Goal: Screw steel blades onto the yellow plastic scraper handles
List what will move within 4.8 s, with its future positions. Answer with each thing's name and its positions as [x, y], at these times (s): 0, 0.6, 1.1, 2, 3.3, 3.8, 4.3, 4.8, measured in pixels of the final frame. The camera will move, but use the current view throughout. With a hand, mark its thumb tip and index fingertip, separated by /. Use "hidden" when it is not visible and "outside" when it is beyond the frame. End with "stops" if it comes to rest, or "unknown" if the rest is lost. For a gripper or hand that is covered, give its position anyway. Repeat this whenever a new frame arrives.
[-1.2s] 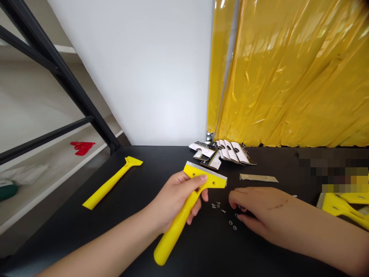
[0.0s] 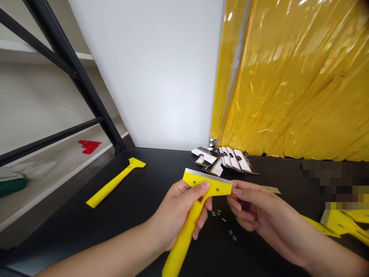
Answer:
screwdriver with dark red handle: hidden hidden hidden [247, 181] [250, 184] [246, 197] [267, 215] [260, 216]
small silver screw: hidden hidden hidden hidden [223, 211] [223, 211] [222, 201] [219, 201]
left hand: [208, 180]/[211, 205] [210, 182]/[211, 209] [208, 181]/[203, 207] [208, 180]/[202, 200] [209, 182]/[202, 201] [208, 181]/[203, 202] [213, 189]/[205, 209] [217, 195]/[207, 215]
right hand: [231, 189]/[236, 202] [232, 192]/[233, 202] [244, 174]/[237, 183] [234, 182]/[243, 187] [234, 186]/[241, 189] [231, 199]/[237, 202] [258, 212]/[266, 230] [254, 214]/[258, 229]

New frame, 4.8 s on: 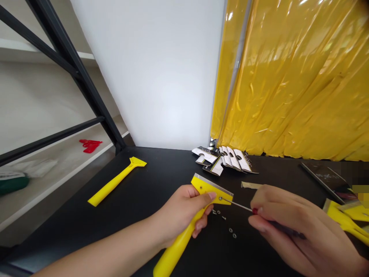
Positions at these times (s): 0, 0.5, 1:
yellow scraper with steel blade: [193, 219] [188, 215] [183, 209]
screwdriver with dark red handle: [259, 213] [244, 199] [240, 197]
small silver screw: [220, 199] [213, 190] [210, 186]
left hand: [218, 193]/[207, 212] [212, 187]/[204, 204] [208, 183]/[199, 198]
right hand: [254, 212]/[258, 226] [250, 207]/[243, 206] [237, 201]/[242, 202]

